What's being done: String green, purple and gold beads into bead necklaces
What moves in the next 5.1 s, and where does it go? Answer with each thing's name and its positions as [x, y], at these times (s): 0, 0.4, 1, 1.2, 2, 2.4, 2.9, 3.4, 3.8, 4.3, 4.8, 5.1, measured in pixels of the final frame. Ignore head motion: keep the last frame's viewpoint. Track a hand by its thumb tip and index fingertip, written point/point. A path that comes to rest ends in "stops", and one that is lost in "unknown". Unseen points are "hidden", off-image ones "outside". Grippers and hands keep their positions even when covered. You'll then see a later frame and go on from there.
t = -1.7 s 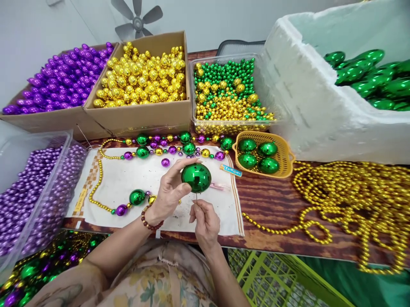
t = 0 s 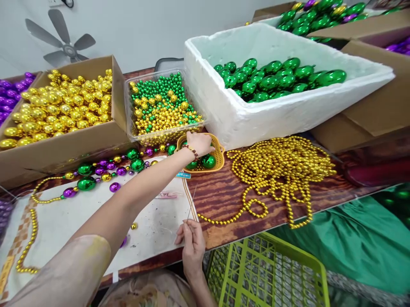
long beading needle: [192, 201] [194, 205] [181, 155] [174, 165] [161, 178] [143, 206] [138, 208] [138, 209] [138, 216] [137, 220] [132, 222] [134, 181]
large green bead: [198, 144] [206, 140] [142, 211] [137, 207] [126, 201] [104, 190] [87, 187] [94, 192] [100, 206] [84, 213] [89, 214] [120, 203]
left hand: [215, 147]/[206, 143] [211, 141]/[209, 132] [133, 223]/[135, 196] [134, 224]/[128, 203] [131, 211]/[123, 192] [104, 198]/[100, 181] [75, 192]/[88, 173] [83, 197]/[94, 177] [91, 216]/[96, 190] [79, 227]/[82, 192] [76, 227]/[90, 191] [116, 213]/[119, 187]
right hand: [187, 225]/[183, 226] [189, 225]/[185, 226] [159, 189]/[162, 189] [156, 190]/[157, 190] [151, 195]/[153, 193] [145, 230]/[142, 228] [142, 234]/[140, 232] [140, 230]/[138, 230] [137, 227]/[133, 229] [138, 231]/[131, 232] [133, 230]/[126, 233] [133, 215]/[132, 218]

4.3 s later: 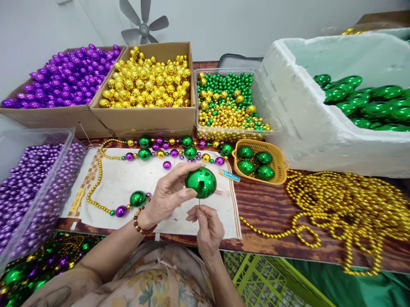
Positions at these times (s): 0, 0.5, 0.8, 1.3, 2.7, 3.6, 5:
long beading needle: [199, 202] [199, 202] [207, 168] [221, 182] [198, 186] [253, 201] [292, 188]
large green bead: [201, 182] [204, 185] [210, 185] [222, 197] [204, 202] [213, 218] [187, 198]
small lilac bead: hidden hidden hidden [192, 172] [192, 171] hidden [213, 212]
left hand: [194, 192]/[200, 165] [193, 191]/[200, 166] [204, 191]/[205, 170] [194, 178]/[197, 174] [195, 170]/[196, 165] [228, 207]/[225, 216] [259, 210]/[249, 216]
right hand: [199, 212]/[194, 210] [199, 209]/[193, 210] [204, 197]/[199, 199] [216, 207]/[214, 210] [208, 217]/[206, 218] [247, 203]/[245, 203] [267, 194]/[263, 195]

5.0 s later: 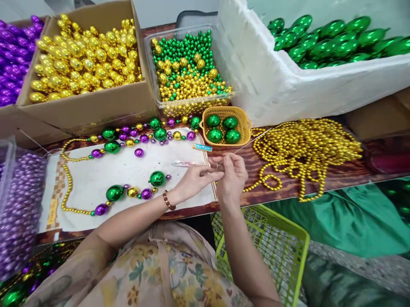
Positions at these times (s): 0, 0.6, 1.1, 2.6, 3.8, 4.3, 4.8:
long beading needle: [247, 143] [249, 153] [217, 157] [184, 167] [195, 154] [202, 155] [188, 156]
large green bead: [158, 179] [170, 187] [168, 179] stops
medium gold bead: hidden hidden hidden [170, 137] [191, 164] [203, 167] [193, 170]
left hand: [222, 171]/[217, 179] [176, 207]/[171, 213] [168, 75]/[170, 73] [172, 143]/[172, 131] [192, 167]/[193, 155] [167, 148]/[169, 144] [166, 144]/[166, 143]
right hand: [226, 154]/[226, 157] [235, 164]/[233, 169] [209, 178]/[205, 177] [191, 187]/[186, 184] [191, 177]/[186, 173] [203, 175]/[202, 175] [196, 179]/[194, 181]

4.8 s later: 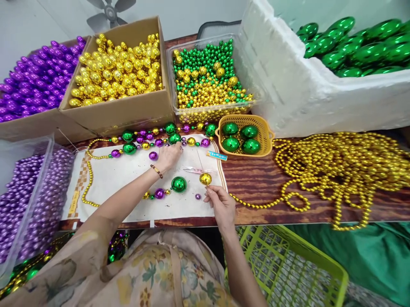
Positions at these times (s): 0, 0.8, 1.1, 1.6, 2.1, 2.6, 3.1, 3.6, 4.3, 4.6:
long beading needle: [201, 164] [190, 171] [191, 169] [209, 169] [214, 170] [210, 164] [201, 168] [203, 171] [201, 163] [199, 163]
medium gold bead: [206, 178] [201, 186] [201, 187] [213, 182] [218, 184] [216, 183] [211, 188] [207, 183] stops
small lilac bead: [181, 148] [180, 151] [182, 152] [183, 155] [178, 156] [178, 156] [178, 156] [178, 156] [178, 156] hidden
small green bead: hidden hidden hidden hidden hidden [202, 123] [192, 148] [200, 161] [204, 172] [203, 173]
medium purple bead: [153, 155] [153, 155] [153, 155] [153, 155] [153, 155] [153, 155] [153, 155] [153, 155] [155, 154] [174, 155]
left hand: [180, 149]/[179, 148] [178, 150]/[180, 149] [179, 150]/[182, 150] [182, 153]/[184, 152] [192, 90]/[195, 91] [202, 117]/[209, 118] [191, 144]/[197, 142] [201, 160]/[205, 151] [160, 157]/[160, 153] [171, 153]/[177, 148]
right hand: [208, 189]/[206, 190] [206, 196]/[203, 200] [207, 197]/[204, 200] [216, 191]/[214, 194] [222, 192]/[218, 196] [222, 195]/[217, 198] [217, 199]/[213, 203] [211, 195]/[208, 196] [209, 190]/[208, 190] [209, 191]/[208, 192]

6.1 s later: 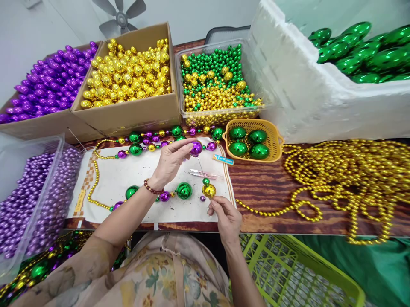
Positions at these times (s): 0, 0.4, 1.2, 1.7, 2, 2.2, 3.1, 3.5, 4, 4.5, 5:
long beading needle: [201, 168] [201, 167] [206, 171] [210, 177] [211, 174] [207, 170] [224, 174] [221, 171] [213, 171] [212, 173] [209, 166]
medium gold bead: [209, 191] [208, 190] [209, 187] [211, 191] [213, 185] [209, 183] [227, 185] [223, 184] [219, 187] [218, 187] [212, 179]
small green bead: [206, 182] [206, 180] [208, 178] [211, 182] [211, 178] [207, 174] [225, 176] [222, 175] [216, 177] [215, 177] [210, 170]
medium purple bead: [195, 148] [196, 147] [204, 158] [208, 164] [210, 166] [205, 160] [222, 166] [219, 164] [211, 164] [209, 165] [208, 159]
small gold bead: hidden hidden hidden hidden hidden hidden hidden [222, 89] [204, 143] [203, 145] [207, 148]
left hand: [194, 145]/[196, 140] [192, 143]/[196, 141] [203, 156]/[204, 147] [209, 167]/[211, 152] [209, 167]/[208, 155] [205, 159]/[206, 152] [211, 100]/[216, 102] [220, 95]/[224, 92] [204, 140]/[209, 138] [203, 144]/[207, 138] [209, 145]/[213, 145]
right hand: [213, 201]/[209, 201] [212, 199]/[208, 201] [212, 196]/[208, 198] [214, 199]/[210, 204] [215, 195]/[210, 196] [212, 195]/[209, 193] [229, 192]/[226, 196] [227, 192]/[225, 195] [224, 196]/[223, 199] [222, 197]/[221, 201] [213, 188]/[212, 190]

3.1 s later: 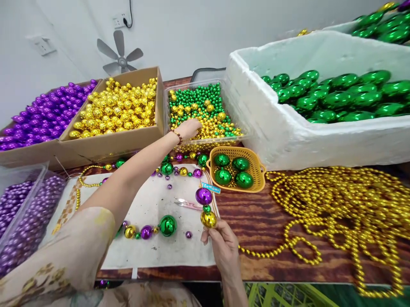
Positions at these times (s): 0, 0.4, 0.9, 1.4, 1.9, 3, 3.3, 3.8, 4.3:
long beading needle: [206, 206] [203, 202] [193, 203] [193, 206] [191, 197] [241, 207] [244, 216] [270, 201] hidden
large green bead: [168, 225] [168, 225] [168, 225] [168, 225] [168, 225] hidden hidden [165, 230] [163, 235]
medium gold bead: [209, 219] [206, 218] [199, 224] [199, 223] [194, 212] [195, 225] [193, 225] [180, 219] [181, 227]
small green bead: [207, 209] [204, 207] [196, 210] [195, 211] [192, 201] hidden hidden hidden hidden
medium purple bead: [204, 196] [201, 194] [191, 196] [190, 196] [188, 190] [214, 217] [212, 221] [202, 215] [191, 223]
small gold bead: hidden [199, 123] [179, 176] [177, 178] [187, 179] hidden hidden hidden hidden
green, purple and gold bead strand: [129, 231] [129, 231] [129, 231] [129, 231] [129, 231] [129, 231] [108, 234] [95, 239] [65, 274]
left hand: [193, 130]/[199, 131] [198, 128]/[201, 125] [178, 174]/[183, 171] [177, 179]/[182, 172] [186, 177]/[192, 176] [229, 214]/[227, 217] [228, 218]/[226, 221] [219, 213]/[216, 214] [198, 220]/[201, 217]
right hand: [211, 228]/[209, 232] [209, 228]/[208, 231] [204, 235]/[203, 239] [202, 236]/[202, 240] [195, 223]/[195, 225] [242, 205]/[243, 207] [257, 209]/[255, 211] [247, 206]/[246, 204] [319, 229]/[307, 228]

